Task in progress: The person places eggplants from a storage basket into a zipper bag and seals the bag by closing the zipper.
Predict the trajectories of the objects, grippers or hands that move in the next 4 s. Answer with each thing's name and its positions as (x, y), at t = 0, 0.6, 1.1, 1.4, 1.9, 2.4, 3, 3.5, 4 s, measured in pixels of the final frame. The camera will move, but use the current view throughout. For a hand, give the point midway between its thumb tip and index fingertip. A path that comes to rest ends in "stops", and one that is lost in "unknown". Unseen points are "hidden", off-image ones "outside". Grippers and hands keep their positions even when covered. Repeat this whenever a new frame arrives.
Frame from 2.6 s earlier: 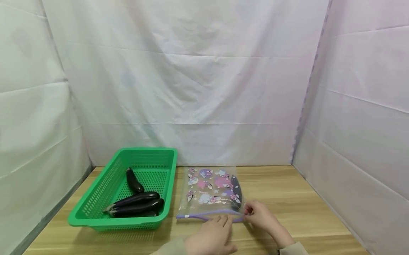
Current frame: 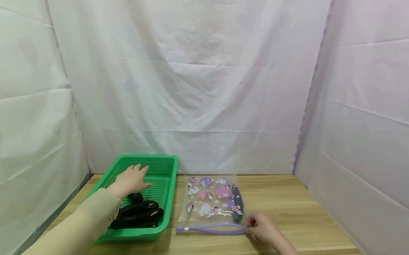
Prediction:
left hand: (147, 178) (137, 186) unknown

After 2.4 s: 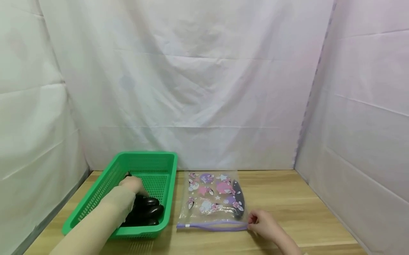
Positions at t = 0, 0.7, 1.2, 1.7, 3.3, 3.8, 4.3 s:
left hand: (142, 195) (141, 194) (138, 195) (133, 197) unknown

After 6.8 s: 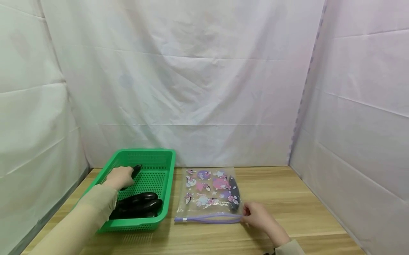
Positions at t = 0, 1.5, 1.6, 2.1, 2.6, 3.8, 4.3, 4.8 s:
small dark purple eggplant: (131, 176) (140, 170) (142, 170) (144, 170) (151, 168) (154, 166) (157, 167) (163, 167)
left hand: (130, 178) (138, 175) (140, 175) (143, 175) (149, 172) (153, 170) (155, 170) (161, 171)

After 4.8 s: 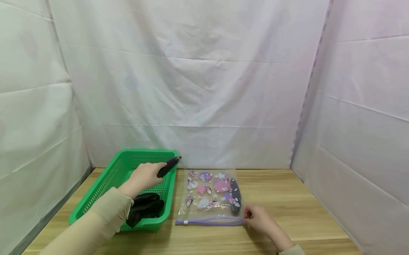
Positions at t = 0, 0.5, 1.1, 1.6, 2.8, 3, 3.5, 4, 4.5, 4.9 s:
small dark purple eggplant: (165, 169) (172, 171) (177, 175) (182, 179) (194, 187) (197, 189) (200, 197) (207, 211) (213, 222) (219, 225)
left hand: (163, 172) (169, 175) (175, 178) (181, 183) (193, 193) (195, 195) (199, 202) (205, 215) (212, 228) (216, 233)

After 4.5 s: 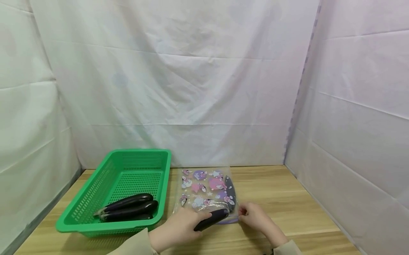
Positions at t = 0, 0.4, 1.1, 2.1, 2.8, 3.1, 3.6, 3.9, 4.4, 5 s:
left hand: (207, 228) (211, 233) (208, 233) (203, 230) (207, 231) (207, 231) (206, 233) (208, 236) (215, 240) (220, 239)

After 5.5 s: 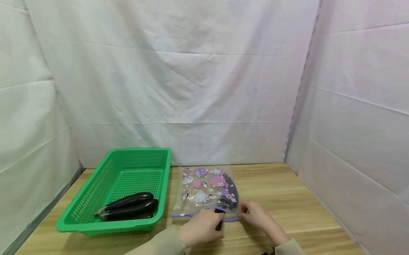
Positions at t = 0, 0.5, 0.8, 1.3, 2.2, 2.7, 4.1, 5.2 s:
small dark purple eggplant: (219, 213) (219, 210) (219, 209) (219, 209) (220, 204) (221, 203) stops
left hand: (223, 233) (224, 228) (223, 228) (225, 224) (225, 218) (222, 218) (225, 204) (220, 213)

